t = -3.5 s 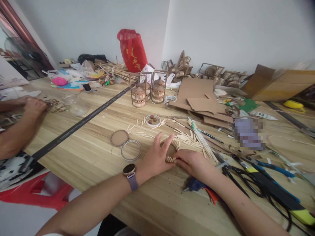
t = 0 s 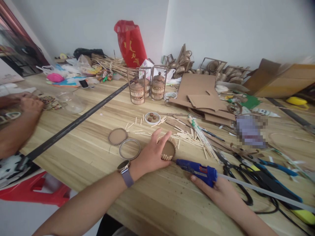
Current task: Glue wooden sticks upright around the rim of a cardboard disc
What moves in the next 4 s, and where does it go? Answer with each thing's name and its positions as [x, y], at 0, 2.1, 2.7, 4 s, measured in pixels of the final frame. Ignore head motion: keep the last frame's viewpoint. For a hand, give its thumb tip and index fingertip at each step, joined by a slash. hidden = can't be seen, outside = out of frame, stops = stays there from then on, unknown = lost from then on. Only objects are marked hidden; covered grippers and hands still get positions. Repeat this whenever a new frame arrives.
blue hot glue gun: [201, 172] [207, 181] stops

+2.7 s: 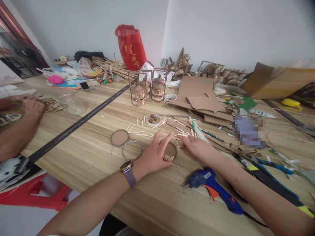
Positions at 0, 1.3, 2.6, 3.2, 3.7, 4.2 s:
blue hot glue gun: [208, 180] [208, 180] [208, 180] [207, 179] [221, 165] [208, 170]
right hand: [186, 145]/[177, 137] [177, 158]/[175, 162] [184, 156]/[181, 153] [209, 191]/[213, 189] [215, 176]/[216, 177] [197, 173]/[193, 170]

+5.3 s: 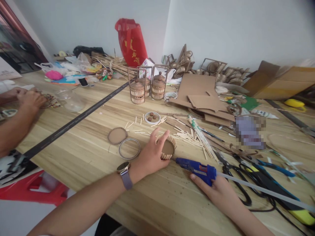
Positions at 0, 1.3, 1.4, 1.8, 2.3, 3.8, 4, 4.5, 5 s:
blue hot glue gun: [201, 170] [201, 171] [201, 171] [203, 169] [209, 170] [203, 172] [204, 172] [211, 179] [204, 182]
right hand: [190, 173]/[186, 168] [190, 173]/[185, 167] [190, 173]/[185, 167] [192, 171]/[188, 166] [197, 173]/[193, 169] [193, 174]/[187, 170] [192, 173]/[188, 170] [203, 179]/[209, 192] [210, 156]/[212, 159]

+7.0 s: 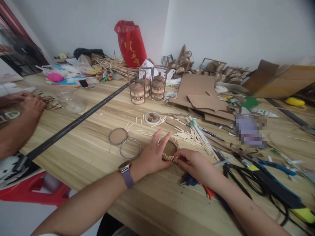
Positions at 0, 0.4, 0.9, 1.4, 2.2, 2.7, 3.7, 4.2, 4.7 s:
blue hot glue gun: [197, 182] [197, 182] [197, 182] [197, 182] [207, 168] [212, 161] [204, 167] [202, 169] [201, 168]

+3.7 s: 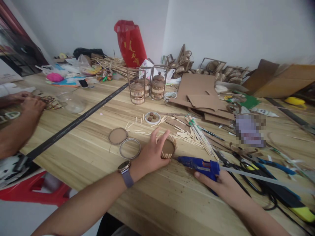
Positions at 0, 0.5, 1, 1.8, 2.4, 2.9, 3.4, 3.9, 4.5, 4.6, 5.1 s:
blue hot glue gun: [204, 167] [201, 168] [200, 168] [200, 168] [200, 168] [200, 167] [206, 165] [201, 179] stops
right hand: [193, 172]/[190, 172] [191, 173]/[188, 172] [191, 171]/[186, 168] [190, 171]/[185, 165] [190, 171]/[186, 167] [191, 171]/[186, 168] [195, 169]/[193, 170] [200, 178]/[213, 194] [187, 138]/[186, 141] [185, 137]/[185, 141] [187, 146]/[186, 150]

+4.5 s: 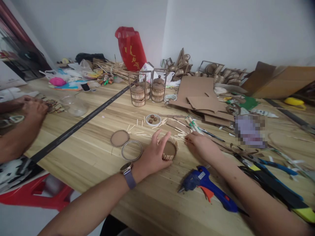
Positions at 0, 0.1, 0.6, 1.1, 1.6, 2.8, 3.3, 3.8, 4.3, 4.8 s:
blue hot glue gun: [203, 182] [203, 182] [203, 182] [203, 182] [203, 182] [203, 182] [202, 178] [220, 157] [208, 165] [204, 168]
short wooden stick: hidden hidden [187, 145] [175, 158] [174, 158] hidden hidden hidden hidden hidden
right hand: [188, 140]/[187, 143] [186, 139]/[186, 143] [188, 148]/[187, 151] [178, 158]/[174, 161] [176, 158]/[174, 162] [190, 160]/[194, 165] [208, 191]/[208, 188] [214, 170]/[212, 163] [196, 171]/[193, 167] [194, 173]/[190, 173]

